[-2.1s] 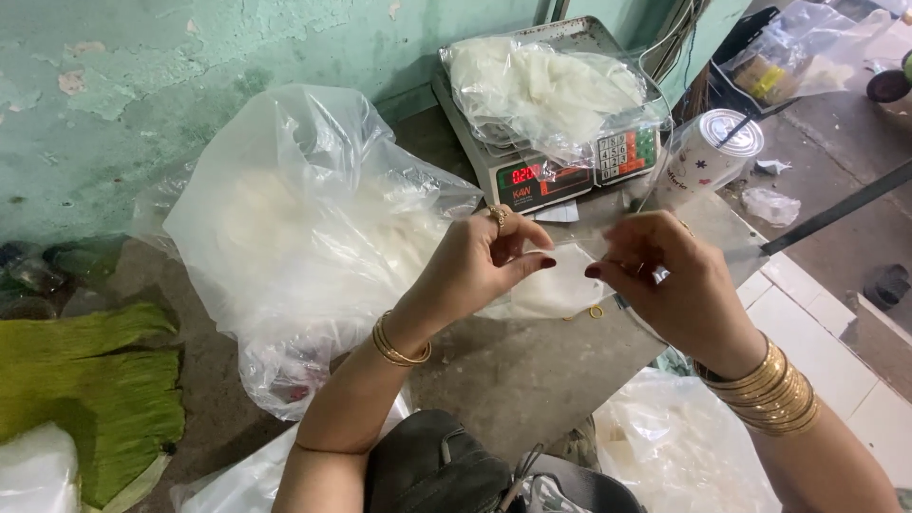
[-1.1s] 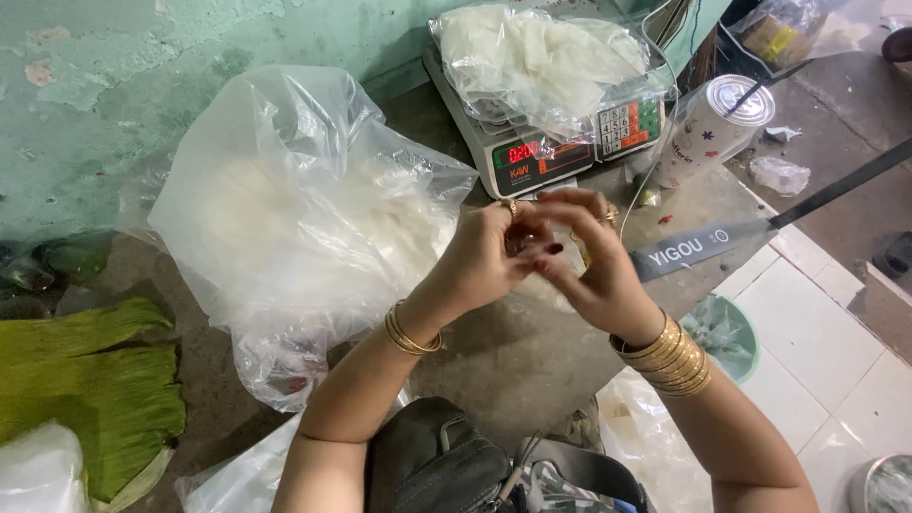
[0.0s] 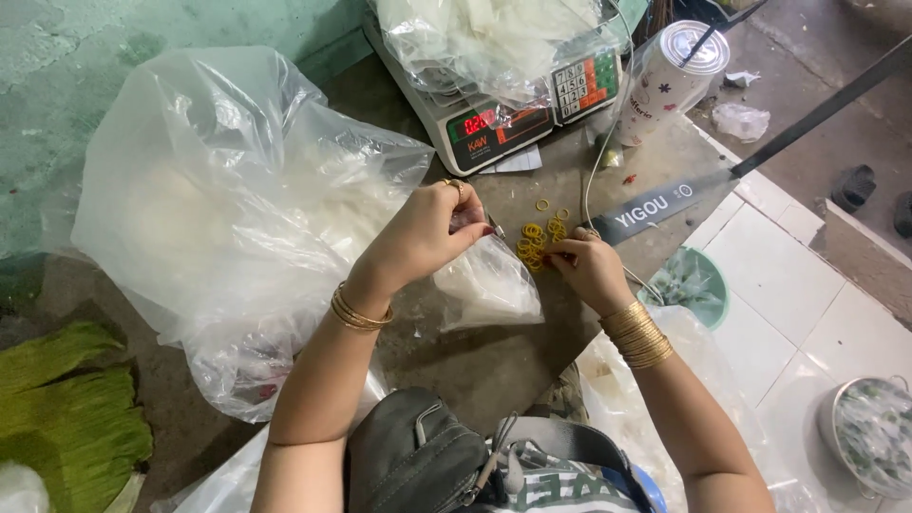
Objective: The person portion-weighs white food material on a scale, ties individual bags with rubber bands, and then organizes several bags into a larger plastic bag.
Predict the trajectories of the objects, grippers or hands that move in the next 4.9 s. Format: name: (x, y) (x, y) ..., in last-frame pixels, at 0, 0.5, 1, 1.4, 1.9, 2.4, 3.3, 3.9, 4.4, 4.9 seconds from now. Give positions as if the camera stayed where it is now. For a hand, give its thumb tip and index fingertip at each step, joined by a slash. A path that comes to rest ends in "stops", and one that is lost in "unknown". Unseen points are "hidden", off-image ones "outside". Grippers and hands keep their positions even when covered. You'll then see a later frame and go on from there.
small clear bag of white food: (487, 285) (489, 291) (495, 298) (495, 299) (498, 296) (508, 286) (501, 318) (505, 289) (482, 280) (548, 302)
yellow rubber band: hidden (560, 243) (517, 232) (521, 238) (521, 235) (538, 218) (545, 235) (530, 240) (519, 246) hidden
left hand: (484, 228)/(481, 224) (497, 235)/(493, 234) (504, 233)/(518, 221) (506, 235)/(509, 233) (507, 246)/(514, 230) (526, 233)/(498, 248) (526, 245)/(536, 224) (528, 240)/(530, 213) (514, 245)/(519, 241) (490, 197)/(502, 170)
right hand: (551, 257)/(545, 250) (572, 243)/(561, 234) (532, 232)/(535, 226) (536, 245)/(540, 236) (515, 265)/(528, 202) (548, 231)/(548, 222) (566, 270)/(568, 271) (545, 251)/(527, 247) (534, 249)/(519, 249) (558, 327)/(569, 266)

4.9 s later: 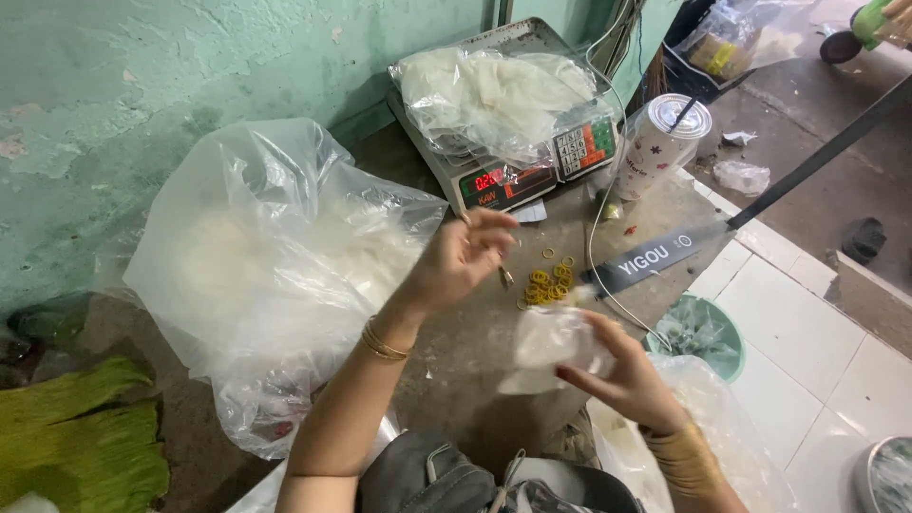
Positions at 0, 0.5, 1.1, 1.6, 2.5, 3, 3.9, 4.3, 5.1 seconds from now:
small clear bag of white food: (510, 93) (510, 93) (525, 104) (519, 356) (492, 310) (491, 326) (476, 334) (474, 351) (471, 362)
left hand: (496, 247)/(507, 223) (380, 185)/(368, 159) (378, 203)/(374, 182) (499, 281)/(487, 240) (492, 256)/(504, 251) (503, 270)/(509, 266) (487, 274)/(490, 273) (510, 286)/(512, 281) (513, 294)/(516, 284)
right hand: (564, 370)/(573, 311) (680, 364)/(703, 333) (581, 120)/(563, 114) (548, 247)/(511, 232) (521, 263)/(510, 256) (472, 310)/(495, 259) (552, 301)/(548, 294) (554, 274)/(549, 265) (540, 298)/(544, 246)

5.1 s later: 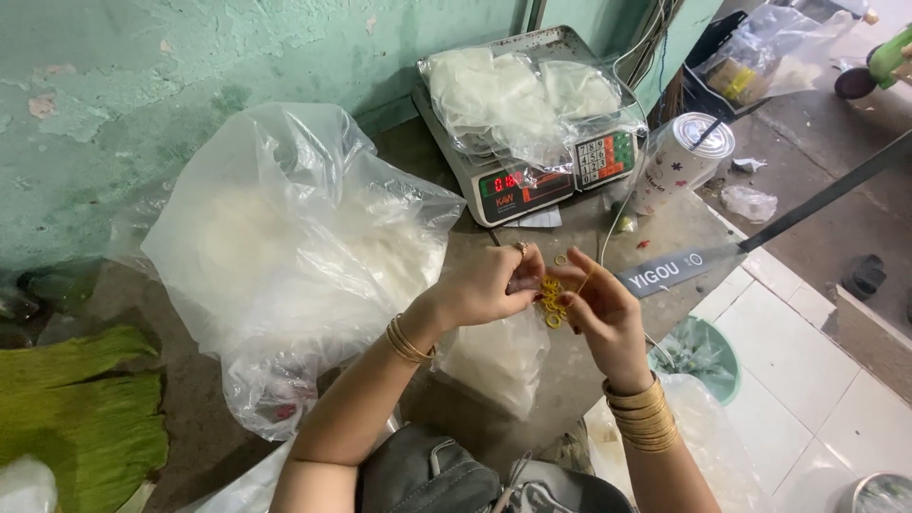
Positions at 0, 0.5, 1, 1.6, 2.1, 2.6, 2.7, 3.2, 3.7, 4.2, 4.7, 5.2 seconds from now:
small clear bag of white food: (494, 359) (515, 350) (533, 340) (498, 342) (492, 343) (535, 316) (588, 336) hidden hidden hidden hidden hidden
small clear bag of white food: (487, 94) (487, 94) (487, 94) (487, 94) (487, 94) (487, 94) (487, 94) (487, 94) (487, 94) (474, 121) (461, 333) (499, 285)
yellow rubber band: (581, 282) (562, 280) (539, 276) (565, 285) (546, 290) hidden hidden hidden hidden hidden hidden hidden
left hand: (535, 296)/(538, 286) (544, 284)/(540, 294) (557, 323)/(563, 305) (560, 296)/(563, 287) (544, 289)/(549, 284) (541, 255)/(547, 231) (524, 250)/(531, 210) (445, 191)/(442, 159) (392, 168)/(368, 128) (465, 205)/(450, 132) (474, 250)/(467, 245) (510, 258)/(514, 247)
right hand: (561, 302)/(569, 251) (572, 281)/(575, 279) (553, 296)/(551, 285) (624, 286)/(569, 275) (585, 293)/(562, 283) (542, 344)/(561, 292) (607, 348)/(616, 312) (703, 408)/(738, 391) (515, 207)/(501, 203) (515, 87)/(495, 75) (575, 245)/(557, 245) (548, 256)/(537, 235)

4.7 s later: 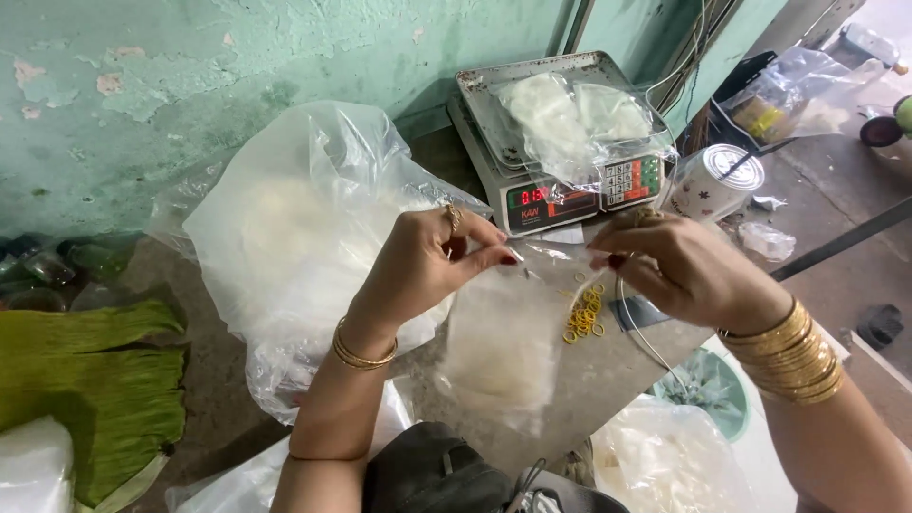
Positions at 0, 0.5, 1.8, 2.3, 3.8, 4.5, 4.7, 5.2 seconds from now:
small clear bag of white food: (502, 335) (538, 294) (500, 314) (508, 332) (563, 328) (509, 337) (545, 343) (552, 318)
left hand: (508, 259)/(501, 253) (538, 271)/(543, 261) (517, 272)/(518, 268) (541, 292)/(546, 287) (580, 308)/(590, 276) (568, 297)/(571, 289) (567, 281)/(574, 267) (552, 258)/(549, 254)
right hand: (607, 264)/(587, 263) (576, 272)/(567, 251) (567, 321)/(564, 312) (581, 293)/(575, 286) (570, 310)/(582, 303) (589, 314)/(566, 281) (574, 314)/(562, 319) (543, 332)/(584, 269)

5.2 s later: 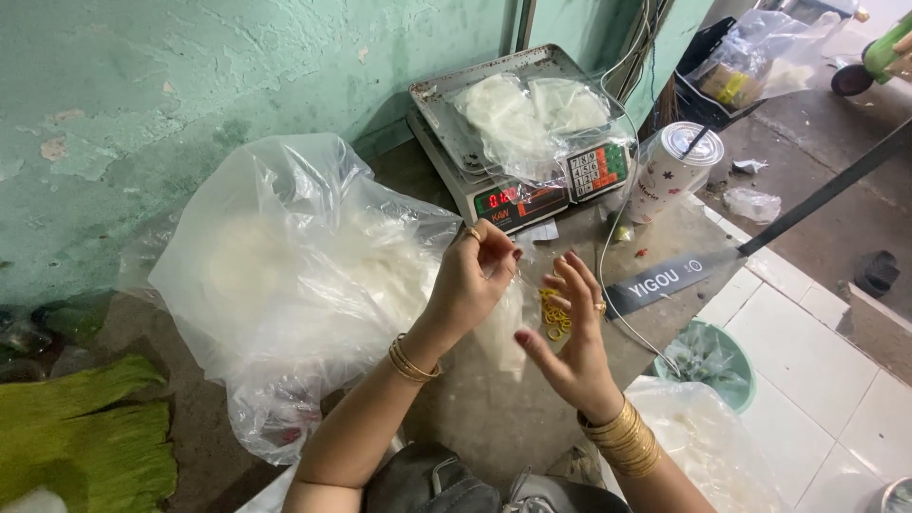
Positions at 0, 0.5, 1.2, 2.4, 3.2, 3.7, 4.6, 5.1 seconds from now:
small clear bag of white food: (504, 325) (725, 449) hidden hidden hidden hidden hidden hidden
small clear bag of white food: (507, 120) (507, 120) (507, 120) (513, 290) (473, 312) (477, 310) (496, 328) (501, 335)
yellow rubber band: hidden hidden hidden hidden hidden hidden (513, 296) (542, 287)
left hand: (516, 259)/(513, 255) (485, 232)/(467, 187) (457, 231)/(451, 208) (503, 287)/(503, 273) (476, 279)/(481, 270) (480, 283)/(479, 285) (501, 302)/(509, 296) (540, 296)/(531, 294)
right hand: (515, 335)/(549, 266) (729, 456)/(729, 408) (553, 202)/(547, 175) (549, 290)/(531, 261) (544, 284)/(536, 274) (567, 301)/(562, 294) (546, 321)/(522, 300) (547, 307)/(557, 298)

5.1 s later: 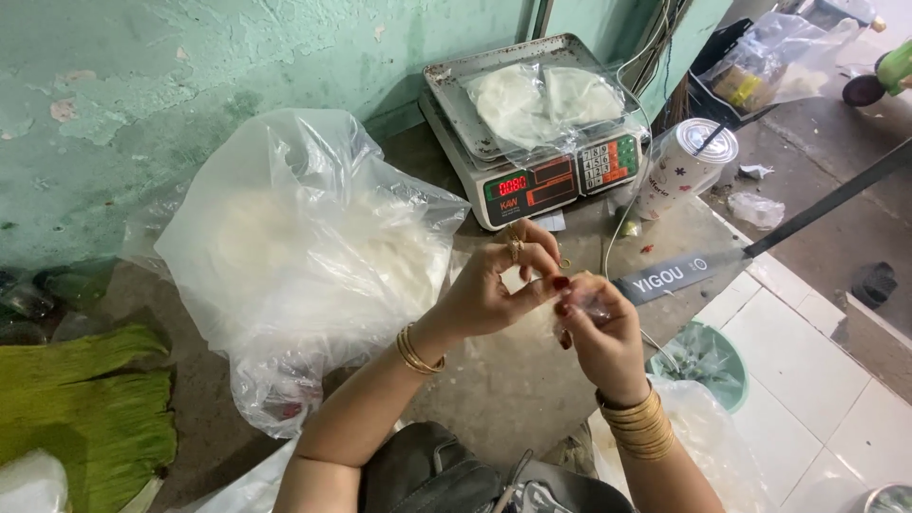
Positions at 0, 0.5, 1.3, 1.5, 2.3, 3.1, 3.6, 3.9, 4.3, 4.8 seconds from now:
small clear bag of white food: (513, 328) (524, 333) (512, 341) (525, 383) (719, 426) hidden hidden hidden hidden hidden
small clear bag of white food: (510, 103) (510, 103) (510, 103) (510, 103) (510, 103) (510, 103) (528, 236) (479, 323) (503, 291) (520, 296)
yellow rubber band: (559, 282) (561, 279) (544, 296) (557, 310) (689, 375) hidden hidden hidden hidden hidden
left hand: (559, 290)/(550, 288) (560, 311)/(579, 281) (544, 287)/(543, 266) (560, 307)/(566, 293) (445, 219)/(452, 195) (406, 213)/(402, 201) (496, 282)/(459, 184) (476, 266)/(486, 263) (501, 288)/(510, 256) (513, 289)/(520, 280)
right hand: (561, 302)/(572, 293) (556, 307)/(563, 290) (567, 318)/(548, 319) (589, 294)/(566, 306) (729, 440)/(733, 395) (570, 192)/(553, 173) (571, 184)/(550, 179) (553, 271)/(549, 255) (540, 273)/(534, 264) (552, 268)/(545, 249)

